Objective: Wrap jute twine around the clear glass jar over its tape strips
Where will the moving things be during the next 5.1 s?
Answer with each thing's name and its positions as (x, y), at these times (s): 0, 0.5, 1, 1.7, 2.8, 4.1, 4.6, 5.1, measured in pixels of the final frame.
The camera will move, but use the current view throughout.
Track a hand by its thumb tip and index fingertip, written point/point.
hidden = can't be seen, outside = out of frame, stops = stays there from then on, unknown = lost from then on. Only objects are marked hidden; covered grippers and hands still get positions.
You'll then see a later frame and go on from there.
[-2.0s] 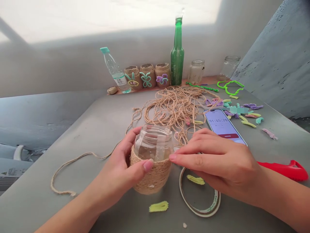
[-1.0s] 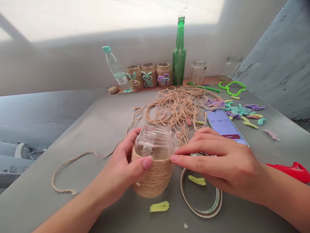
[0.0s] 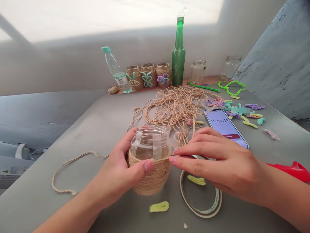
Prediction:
twine-wrapped clear glass jar: (150, 161) (154, 165) (151, 170) (157, 184) (157, 149) (154, 146) (156, 138) (155, 137)
jute twine strand: (172, 157) (174, 158) (175, 157) (185, 178) (188, 159) (179, 141) (178, 141) (175, 140)
left hand: (160, 158)/(157, 132) (164, 160)/(161, 133) (153, 159)/(162, 137) (160, 199)/(168, 137) (171, 156)/(161, 141) (143, 147)/(164, 136) (145, 140)/(159, 125) (135, 132)/(159, 129)
right hand: (192, 164)/(174, 162) (192, 163)/(174, 161) (197, 159)/(177, 160) (182, 186)/(169, 136) (181, 156)/(186, 118) (199, 150)/(176, 139) (195, 151)/(175, 136) (195, 154)/(174, 135)

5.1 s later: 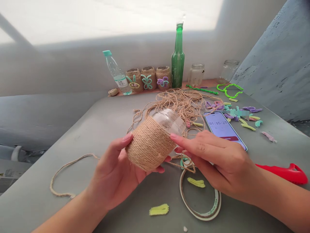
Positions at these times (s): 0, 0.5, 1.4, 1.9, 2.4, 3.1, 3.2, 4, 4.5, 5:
twine-wrapped clear glass jar: (155, 140) (154, 137) (158, 138) (159, 140) (145, 128) (164, 143) (165, 144) (141, 128) (139, 127) (143, 128)
jute twine strand: (175, 142) (177, 143) (177, 146) (174, 147) (162, 133) (179, 144) (179, 143) hidden hidden hidden
jute twine strand: hidden hidden hidden hidden hidden hidden hidden (191, 158) (200, 132) (182, 165)
thin roll of tape: (200, 194) (200, 194) (200, 194) (200, 194) (200, 194) (200, 194) (200, 194) (200, 194) (200, 194) (197, 188)
left hand: (135, 135)/(159, 132) (148, 141)/(157, 126) (145, 140)/(156, 127) (140, 140)/(156, 130) (130, 128)/(149, 125) (145, 141)/(169, 142) (145, 140)/(172, 144) (120, 127)/(155, 132) (120, 129)/(151, 129) (120, 127)/(154, 132)
right hand: (194, 156)/(174, 138) (194, 160)/(177, 139) (195, 159)/(176, 142) (197, 157)/(176, 146) (195, 159)/(174, 146) (196, 152)/(180, 144) (198, 151)/(179, 142) (194, 157)/(189, 155) (203, 125)/(205, 108) (187, 164)/(186, 168)

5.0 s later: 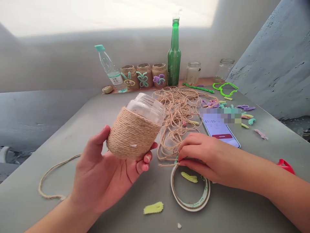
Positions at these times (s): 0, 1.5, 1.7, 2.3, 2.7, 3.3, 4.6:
twine-wrapped clear glass jar: (136, 127) (153, 165) (150, 162) (153, 166) (154, 169) (159, 175) (149, 179)
jute twine strand: (176, 163) (178, 164) (179, 157) (184, 183) (180, 167) (178, 177) (174, 169)
thin roll of tape: (190, 186) (181, 173) stops
left hand: (111, 125)/(148, 131) (159, 185)/(168, 148) (154, 172)/(163, 147) (149, 163)/(162, 145) (155, 165)/(168, 143) (167, 183)/(174, 150) (149, 173)/(171, 147)
right hand: (182, 162)/(181, 166) (185, 175)/(185, 174) (190, 172)/(179, 162) (192, 204)/(199, 199) (184, 180)/(194, 175) (180, 181)/(192, 183) (193, 174)/(173, 174)

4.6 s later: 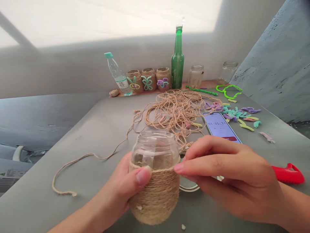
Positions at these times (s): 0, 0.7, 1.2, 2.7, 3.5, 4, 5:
twine-wrapped clear glass jar: (155, 177) (154, 173) (157, 165) (157, 147) (156, 146) (155, 144) (162, 153)
jute twine strand: (178, 168) (178, 157) (178, 148) (180, 134) (189, 139) (182, 142) (182, 147)
left hand: (155, 170)/(175, 148) (146, 154)/(170, 151) (154, 173)/(174, 145) (137, 143)/(155, 128) (155, 151)/(158, 137) (145, 146)/(160, 134) (165, 163)/(162, 139)
right hand: (196, 173)/(177, 172) (196, 162)/(176, 158) (197, 154)/(177, 147) (203, 147)/(185, 136) (217, 151)/(198, 145) (201, 152)/(185, 148) (191, 164)/(173, 141)

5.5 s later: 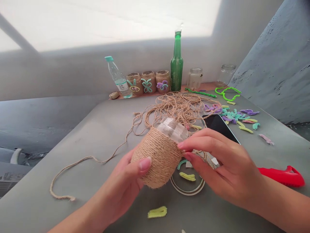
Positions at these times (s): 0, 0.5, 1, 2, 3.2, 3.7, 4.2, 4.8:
twine-wrapped clear glass jar: (159, 153) (157, 151) (161, 153) (157, 154) (128, 166) (134, 161) (139, 161) (144, 164)
jute twine strand: hidden hidden hidden hidden (212, 168) (212, 168) (211, 137) hidden
left hand: (152, 154)/(164, 136) (140, 144)/(164, 140) (147, 155)/(166, 142) (134, 151)/(165, 144) (93, 136)/(136, 123) (85, 143)/(147, 135) (111, 140)/(154, 139) (122, 142)/(158, 143)
right hand: (193, 157)/(181, 147) (195, 153)/(180, 143) (198, 152)/(185, 145) (195, 153)/(185, 151) (194, 138)/(185, 130) (216, 175)/(218, 160) (212, 135)/(213, 137) (233, 120)/(233, 118)

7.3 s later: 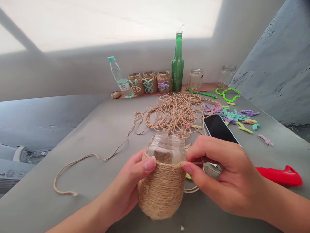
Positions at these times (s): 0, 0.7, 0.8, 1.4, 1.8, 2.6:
twine-wrapped clear glass jar: (162, 177) (162, 177) (162, 177) (157, 175) (159, 171) (155, 169)
jute twine strand: (183, 164) (183, 165) (184, 164) (182, 160) (178, 163) (172, 161)
left hand: (160, 154)/(177, 147) (161, 155)/(176, 153) (162, 156)/(176, 151) (148, 147)/(175, 153) (162, 157)/(168, 142) (158, 151)/(156, 140)
right hand: (186, 172)/(192, 174) (183, 169)/(191, 168) (184, 169)/(190, 168) (183, 161)/(188, 164) (183, 168)/(184, 167) (190, 165)/(170, 163)

